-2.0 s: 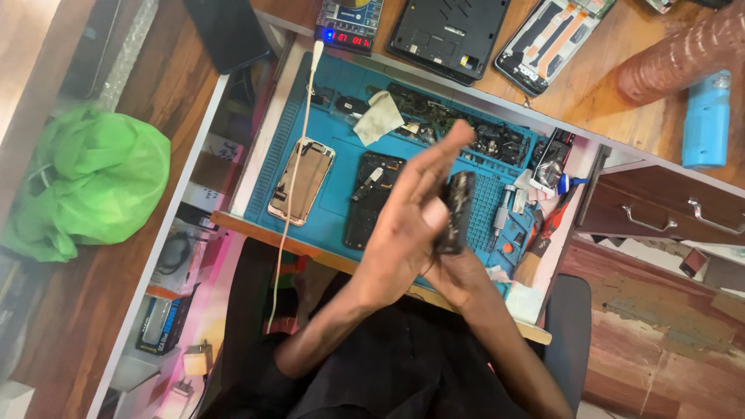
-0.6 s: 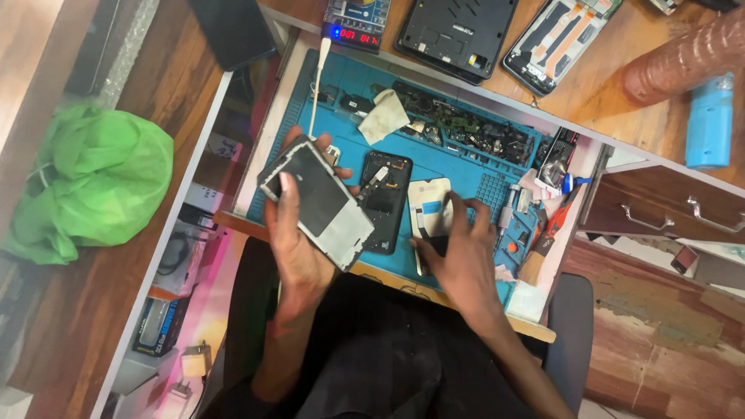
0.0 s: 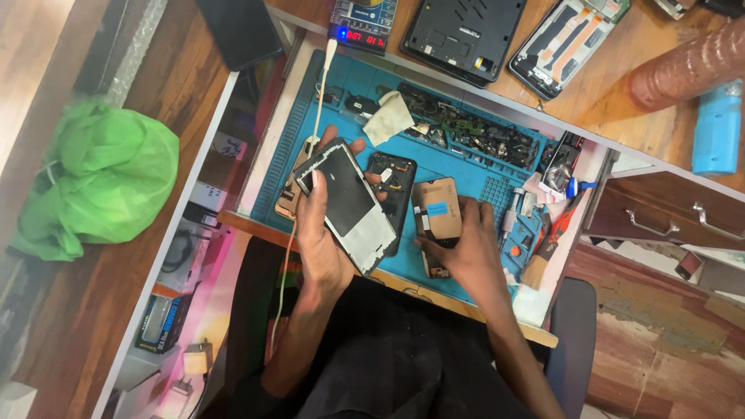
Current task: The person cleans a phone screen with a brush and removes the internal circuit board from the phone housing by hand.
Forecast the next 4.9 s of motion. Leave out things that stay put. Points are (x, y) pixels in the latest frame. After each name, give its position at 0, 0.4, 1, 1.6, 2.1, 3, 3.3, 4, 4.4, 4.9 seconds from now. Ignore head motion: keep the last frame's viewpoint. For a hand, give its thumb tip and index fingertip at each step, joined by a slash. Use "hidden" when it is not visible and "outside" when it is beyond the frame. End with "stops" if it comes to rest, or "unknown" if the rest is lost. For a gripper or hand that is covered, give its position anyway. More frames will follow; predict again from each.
phone chassis with battery: (346, 206) (349, 209) (368, 218) (410, 258) (405, 249) (330, 194) (355, 207) (418, 242) (452, 265) (458, 261)
copper-backed phone screen with blue sticker: (438, 225) (454, 221) (467, 201) (473, 200) (473, 200) (473, 200) (474, 199) (463, 171) stops
left hand: (314, 172)/(331, 129) (322, 171)/(338, 132) (342, 172)/(366, 132) (355, 180)/(447, 163) (349, 172)/(443, 153) (253, 152)/(323, 103) (290, 157)/(353, 116) (366, 170)/(437, 134) (394, 171)/(490, 166) (401, 190)/(481, 160)
right hand: (422, 236)/(457, 199) (461, 217)/(468, 199) (469, 202)/(483, 180) (529, 265)/(553, 255) (546, 241)/(574, 230) (481, 210)/(501, 199) (452, 215)/(484, 202) (554, 233)/(558, 217) (541, 227)/(554, 219) (568, 198)/(578, 195)

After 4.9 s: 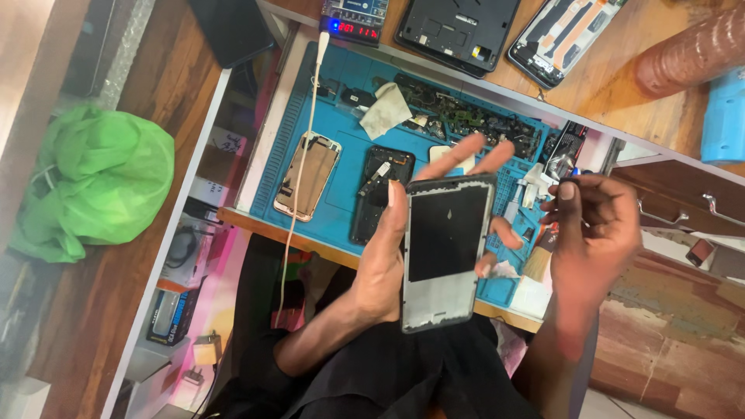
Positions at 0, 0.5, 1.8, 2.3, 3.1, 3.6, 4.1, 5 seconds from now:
phone chassis with battery: (446, 253) (433, 233) (431, 231) (421, 235) (423, 238) stops
left hand: (386, 182)/(470, 149) (379, 189)/(420, 189) (382, 210)/(452, 167) (369, 213)/(439, 156) (372, 214)/(442, 170) (363, 212)/(432, 181) (361, 213)/(441, 177) (361, 223)/(442, 167)
right hand: (566, 186)/(577, 183) (463, 205)/(486, 197) (422, 197)/(443, 185) (428, 196)/(443, 182) (423, 196)/(443, 178) (409, 211)/(423, 192) (422, 199)/(438, 183) (419, 208)/(433, 193)

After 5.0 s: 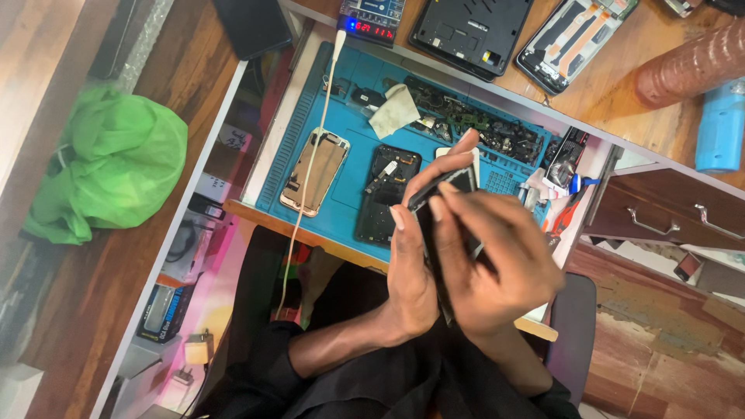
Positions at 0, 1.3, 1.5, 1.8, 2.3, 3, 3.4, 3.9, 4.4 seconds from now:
phone chassis with battery: (442, 233) (438, 244) (449, 253) (433, 236) (436, 243) (441, 248) (428, 241) (437, 246) (443, 240)
left hand: (388, 212)/(463, 164) (383, 202)/(468, 168) (392, 192)/(482, 163) (365, 157)/(461, 147) (383, 148)/(475, 143) (393, 152)/(492, 154) (378, 163)/(448, 153) (388, 165)/(485, 175) (403, 182)/(453, 181)
right hand: (438, 202)/(454, 188) (416, 218)/(431, 200) (442, 198)/(453, 184) (423, 265)/(417, 249) (636, 188)/(624, 190) (577, 209)/(566, 207) (570, 210)/(569, 201) (532, 212)/(541, 199) (540, 208)/(553, 194)

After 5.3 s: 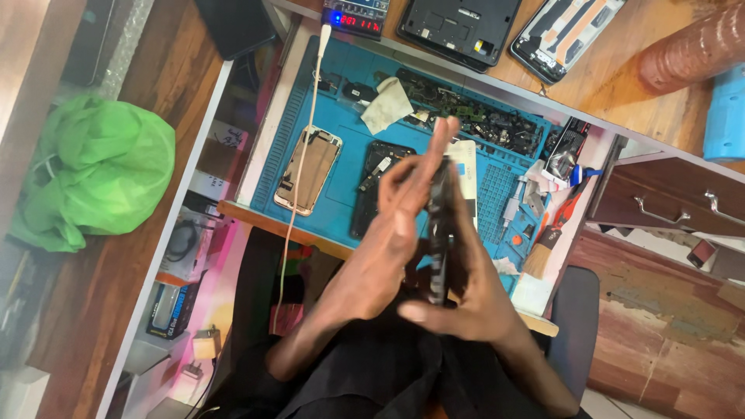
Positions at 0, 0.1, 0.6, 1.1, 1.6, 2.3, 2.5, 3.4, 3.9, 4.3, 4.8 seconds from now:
phone chassis with battery: (441, 230) (455, 233) (459, 235) (461, 234) (457, 242) (458, 233) (460, 232) (444, 233) stops
phone circuit board: hidden (445, 184) (451, 193) (456, 193) (454, 204) (462, 232) (457, 247) (442, 247) (447, 240) stops
left hand: (407, 221)/(434, 130) (449, 217)/(430, 131) (459, 221)/(429, 171) (462, 231)/(433, 205) (449, 214)/(432, 187) (465, 274)/(439, 240) (438, 209)/(423, 188) (426, 177)/(428, 161) (412, 180)/(410, 147) (421, 198)/(418, 174) (424, 202)/(425, 169)
right hand: (412, 312)/(447, 181) (461, 283)/(415, 216) (504, 278)/(443, 219) (503, 280)/(452, 212) (486, 292)/(433, 212) (503, 272)/(445, 211) (507, 271)/(435, 224) (484, 269)/(412, 243) (496, 258)/(420, 233) (494, 261)/(425, 215) (483, 265)/(423, 225)

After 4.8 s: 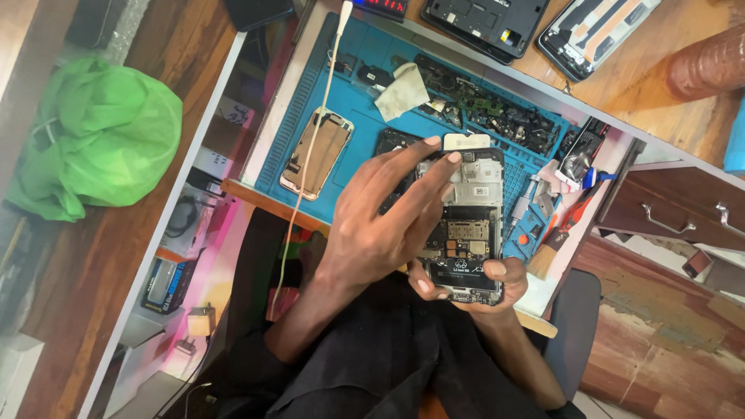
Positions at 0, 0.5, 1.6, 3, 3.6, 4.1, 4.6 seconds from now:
phone chassis with battery: (462, 226) (463, 230) (467, 223) (485, 216) (496, 221) (498, 222) (504, 223)
phone circuit board: (461, 239) (460, 242) (471, 233) (482, 219) (491, 222) stops
left hand: (442, 195)/(448, 159) (451, 194)/(450, 159) (450, 193)/(454, 160) (472, 260)/(448, 201) (480, 261)/(446, 192) (479, 265)/(447, 195) (478, 270)/(448, 199)
right hand: (498, 263)/(437, 218) (477, 280)/(440, 238) (499, 265)/(442, 215) (551, 227)/(457, 214) (572, 239)/(483, 199) (575, 248)/(482, 210) (577, 247)/(501, 223)

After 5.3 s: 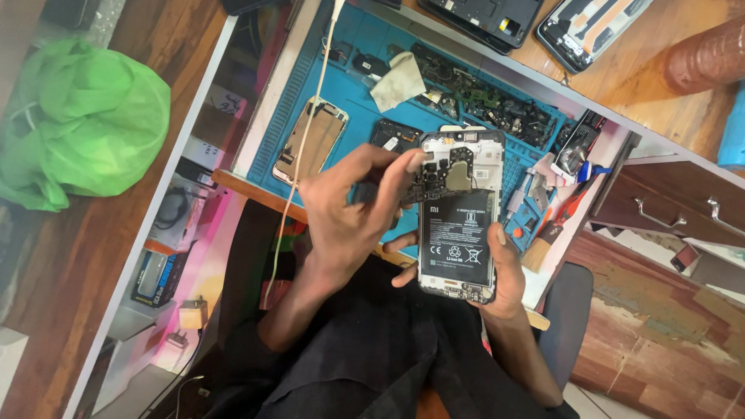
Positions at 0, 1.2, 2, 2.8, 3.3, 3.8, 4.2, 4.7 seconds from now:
phone chassis with battery: (460, 215) (472, 201) (466, 211) stops
phone circuit board: (442, 175) (374, 127) (461, 186) (467, 184) (467, 176) (463, 180) (447, 159) (446, 168)
left hand: (414, 157)/(402, 167) (364, 146)/(344, 127) (443, 210)/(431, 170) (458, 197)/(457, 187) (453, 194)/(451, 174) (450, 194)/(448, 175) (425, 164)/(428, 149) (433, 179)/(433, 159)
right hand: (504, 225)/(434, 196) (497, 201)/(467, 189) (490, 209)/(504, 188) (474, 200)/(491, 181) (464, 187)/(481, 169) (468, 175)/(480, 169) (472, 186)/(473, 177) (458, 176)/(459, 155)

